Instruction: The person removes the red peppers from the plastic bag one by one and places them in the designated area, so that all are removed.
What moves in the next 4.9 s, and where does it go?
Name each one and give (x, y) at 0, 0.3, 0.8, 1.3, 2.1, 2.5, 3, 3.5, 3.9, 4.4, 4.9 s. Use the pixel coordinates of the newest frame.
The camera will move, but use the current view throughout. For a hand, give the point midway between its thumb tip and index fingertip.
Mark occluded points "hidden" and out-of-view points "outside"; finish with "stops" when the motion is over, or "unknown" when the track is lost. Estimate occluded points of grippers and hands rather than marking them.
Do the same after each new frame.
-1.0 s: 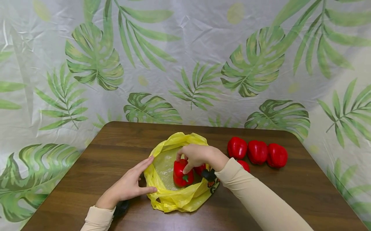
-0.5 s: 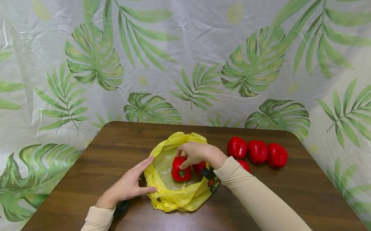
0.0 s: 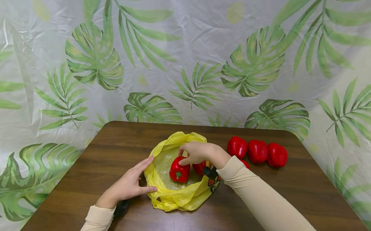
red bell pepper: (180, 170) (180, 170) (179, 170) (178, 169) (175, 169) (173, 169) (170, 170) (169, 168) (172, 160) (181, 154) (197, 147)
right hand: (183, 161) (183, 158) (183, 160) (181, 162) (174, 161) (170, 162) (167, 166) (167, 163) (171, 154) (182, 147) (199, 140)

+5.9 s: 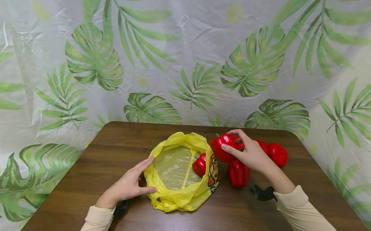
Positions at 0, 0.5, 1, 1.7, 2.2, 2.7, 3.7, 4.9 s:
red bell pepper: (224, 148) (242, 152) (254, 161) (264, 167) (266, 170) (266, 174) (263, 177) (263, 175)
right hand: (228, 140) (245, 146) (256, 154) (268, 158) (271, 161) (270, 164) (267, 167) (268, 150)

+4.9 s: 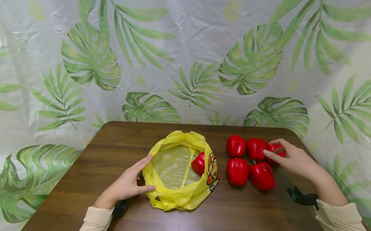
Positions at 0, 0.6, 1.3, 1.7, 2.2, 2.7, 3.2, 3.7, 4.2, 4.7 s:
right hand: (267, 148) (234, 136) (201, 144) (192, 151) (193, 154) (195, 157) (190, 157) (185, 157) (185, 158) (192, 164)

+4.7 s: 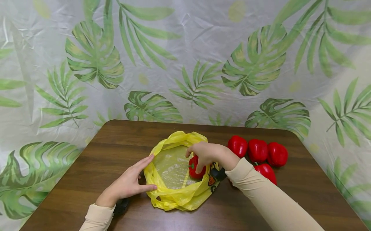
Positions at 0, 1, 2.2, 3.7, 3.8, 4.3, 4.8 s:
red bell pepper: (197, 167) (192, 169) (185, 173) (187, 166) (189, 165) (202, 163) (216, 162)
right hand: (194, 164) (186, 163) (184, 164) (188, 157) (191, 156) (205, 154) (220, 153)

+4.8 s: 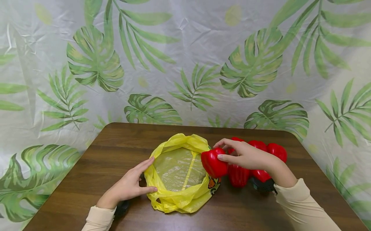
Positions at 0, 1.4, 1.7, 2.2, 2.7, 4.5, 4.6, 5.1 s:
red bell pepper: (214, 163) (270, 169) (276, 171) (282, 173) (287, 178) (287, 184) stops
right hand: (219, 153) (275, 157) (282, 159) (288, 162) (292, 167) (291, 173) stops

